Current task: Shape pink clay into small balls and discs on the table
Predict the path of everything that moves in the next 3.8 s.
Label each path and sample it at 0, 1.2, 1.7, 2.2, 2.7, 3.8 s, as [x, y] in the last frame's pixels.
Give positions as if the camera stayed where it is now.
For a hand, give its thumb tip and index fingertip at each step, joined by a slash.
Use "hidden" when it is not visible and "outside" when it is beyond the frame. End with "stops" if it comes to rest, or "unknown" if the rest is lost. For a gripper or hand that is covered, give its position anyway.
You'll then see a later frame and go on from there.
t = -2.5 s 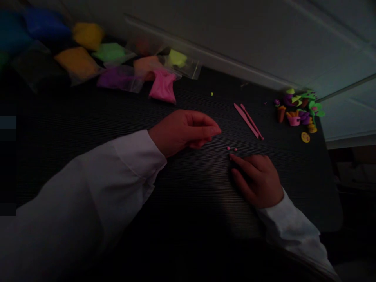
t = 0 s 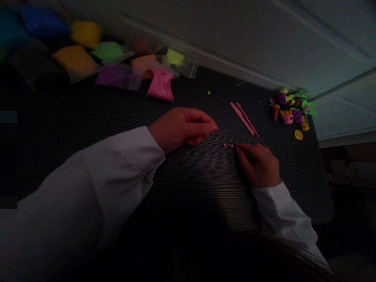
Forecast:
left hand: [215, 129]/[215, 130] [215, 129]/[216, 130] [214, 129]/[216, 129] [215, 134]/[214, 131] [216, 132]/[216, 129] [214, 139]/[217, 128]

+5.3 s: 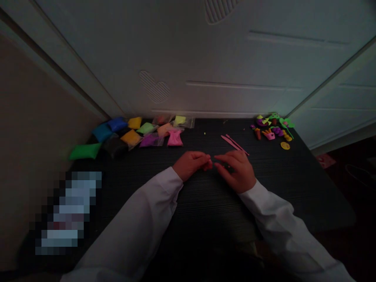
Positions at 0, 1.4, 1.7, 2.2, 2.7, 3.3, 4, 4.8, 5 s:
small pink clay ball: hidden hidden hidden hidden hidden [226, 156] [236, 154] [238, 149] [236, 148]
left hand: [210, 158]/[210, 164] [213, 162]/[213, 162] [212, 160]/[212, 159] [211, 159]/[212, 160] [213, 161]/[213, 160] [210, 156]/[209, 155] stops
right hand: [219, 166]/[216, 158] [218, 166]/[215, 162] [218, 169]/[215, 166] [218, 166]/[216, 161] [217, 166]/[215, 161] [229, 159]/[233, 156] [242, 150]/[239, 157] [241, 151]/[240, 148] [240, 151]/[239, 148]

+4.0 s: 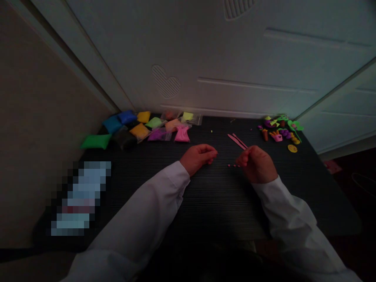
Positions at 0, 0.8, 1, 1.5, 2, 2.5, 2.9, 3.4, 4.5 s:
right hand: [251, 149]/[246, 156] [249, 150]/[248, 147] [248, 150]/[247, 146] [250, 150]/[248, 150] [247, 153]/[247, 153] [246, 153]/[243, 151] [243, 154]/[242, 151] [244, 152]/[241, 152] [246, 152]/[246, 158]

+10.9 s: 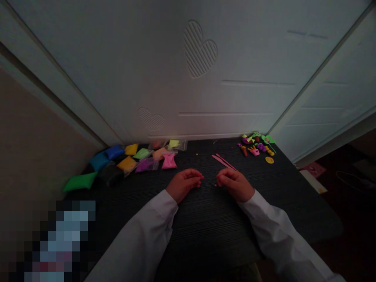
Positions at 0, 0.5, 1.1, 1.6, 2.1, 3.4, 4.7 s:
right hand: [220, 178]/[218, 178] [220, 178]/[219, 177] [226, 173]/[221, 176] [224, 179]/[221, 176] [222, 181]/[222, 177] [222, 181]/[221, 179] [231, 205]/[224, 195]

